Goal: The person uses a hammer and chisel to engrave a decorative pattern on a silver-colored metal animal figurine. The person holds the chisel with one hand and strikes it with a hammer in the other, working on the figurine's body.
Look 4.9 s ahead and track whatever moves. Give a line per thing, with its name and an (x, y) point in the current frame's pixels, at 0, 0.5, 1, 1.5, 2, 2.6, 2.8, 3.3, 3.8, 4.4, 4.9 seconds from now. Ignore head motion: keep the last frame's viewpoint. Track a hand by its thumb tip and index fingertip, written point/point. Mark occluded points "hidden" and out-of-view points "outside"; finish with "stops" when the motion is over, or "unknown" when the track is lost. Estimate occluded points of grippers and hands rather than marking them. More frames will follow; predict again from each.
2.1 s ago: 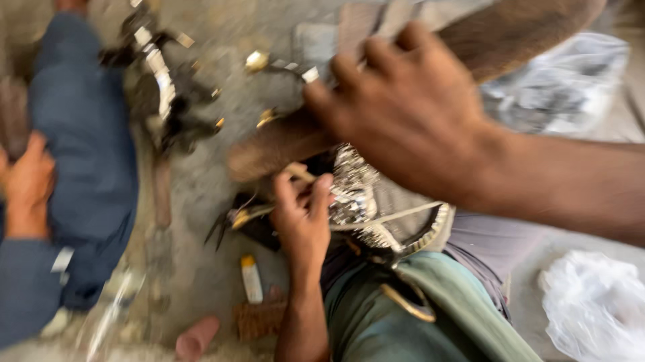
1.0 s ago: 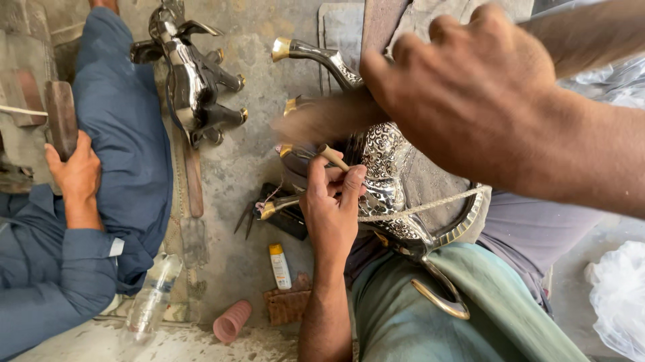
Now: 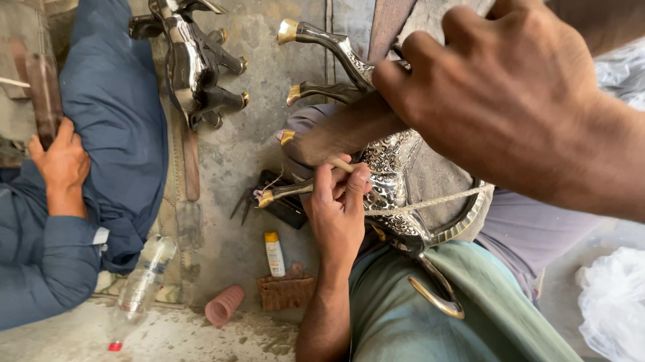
wooden hammer stick: (464, 80) (454, 82) (446, 86) (432, 102) (450, 113) (499, 103) (502, 94) (483, 126) (525, 111) (494, 161) (618, 203)
small chisel: (349, 169) (348, 168) (349, 170) (350, 172) hidden hidden hidden hidden hidden hidden (414, 271)
left hand: (363, 168)/(350, 160) (366, 168)/(353, 163) (365, 171)/(354, 163) (364, 171)/(355, 168) (367, 174)/(358, 173) (369, 175)/(360, 175) (367, 177)/(363, 179) (370, 183)/(361, 180) (364, 191)/(357, 194) (376, 196)/(368, 196) (439, 264)/(443, 247)
right hand: (431, 88)/(411, 53) (437, 85)/(413, 59) (414, 89)/(402, 62) (416, 112)/(421, 84) (426, 121)/(445, 99) (436, 119)/(455, 105) (442, 117)/(456, 100) (449, 123)/(458, 109) (469, 130)/(484, 120) (491, 164)/(462, 135) (563, 198)/(575, 189)

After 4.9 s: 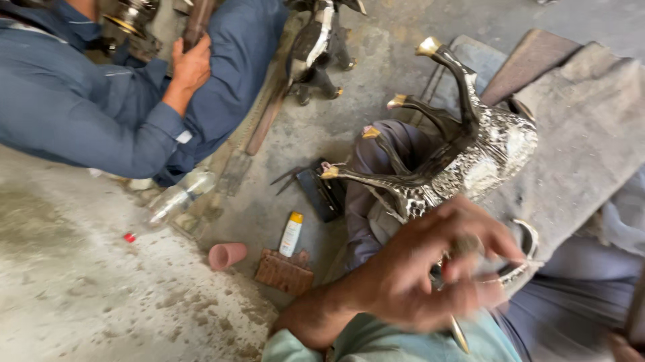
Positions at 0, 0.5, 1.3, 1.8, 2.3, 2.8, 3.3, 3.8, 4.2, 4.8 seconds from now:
wooden hammer stick: (637, 317) (585, 303) (601, 303) (590, 297) (585, 274) (615, 174) (574, 161) (554, 164) (550, 175) (569, 205)
small chisel: (459, 256) hidden hidden (395, 181) (383, 171) (409, 167) hidden hidden hidden (483, 172)
left hand: (487, 253)/(493, 244) outside (376, 140)/(373, 137) (413, 196)/(409, 183) (399, 181)/(388, 167) (428, 174)/(417, 168) (407, 193)/(406, 186) (407, 194)/(404, 183) (422, 187)/(420, 179) (463, 177)/(479, 166)
right hand: (582, 293)/(596, 288) (553, 296)/(570, 299) (551, 303)/(566, 309) (559, 301)/(578, 308) (550, 278)/(568, 288) (634, 191)/(627, 144) (558, 160)/(550, 116) (553, 174)/(545, 125) (560, 185)/(553, 138) (560, 212)/(571, 183)

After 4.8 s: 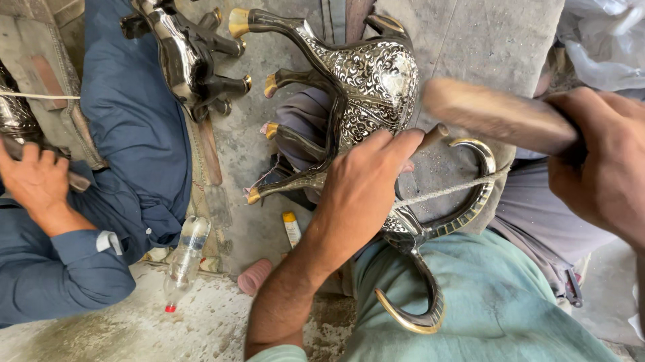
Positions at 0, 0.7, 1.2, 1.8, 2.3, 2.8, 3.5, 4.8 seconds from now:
wooden hammer stick: (554, 131) (566, 175) (562, 174) (554, 186) (602, 178) (640, 125) (401, 84) (338, 102)
small chisel: (423, 144) (441, 141) (445, 145) (447, 153) (295, 157) (315, 152) (317, 147) (314, 156)
left hand: (402, 159)/(416, 138) (425, 154)/(429, 142) (429, 157)/(435, 144) (429, 164)/(437, 150) (321, 166)/(309, 152) (322, 156)/(311, 133) (327, 151)/(315, 130) (323, 158)/(317, 147)
right hand: (547, 142)/(548, 102) (542, 187)/(561, 154) (532, 198)/(555, 167) (524, 210)/(551, 181) (559, 197)/(599, 171) (587, 157)/(613, 82) (419, 85)/(359, 43) (326, 99)/(296, 74)

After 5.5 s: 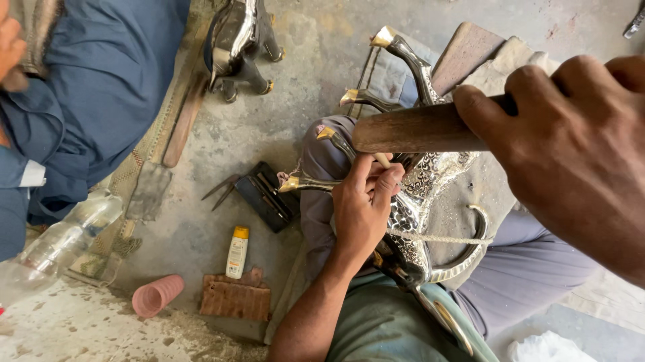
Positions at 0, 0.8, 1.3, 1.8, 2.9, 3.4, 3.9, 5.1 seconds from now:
wooden hammer stick: (509, 121) (500, 123) (485, 125) (482, 121) (478, 133) (469, 155) (466, 160) (469, 179)
left hand: (398, 167)/(391, 158) (402, 174)/(392, 169) (398, 178)/(390, 173) (399, 180)/(391, 177) (399, 192)/(392, 184) (395, 191)/(392, 186) (396, 192)/(389, 197) (389, 200)/(384, 199)
right hand: (506, 120)/(468, 83) (492, 121)/(452, 91) (480, 116)/(451, 88) (465, 112)/(446, 92) (456, 139)/(446, 112) (472, 157)/(468, 132) (461, 165)/(445, 129) (473, 174)/(483, 161)

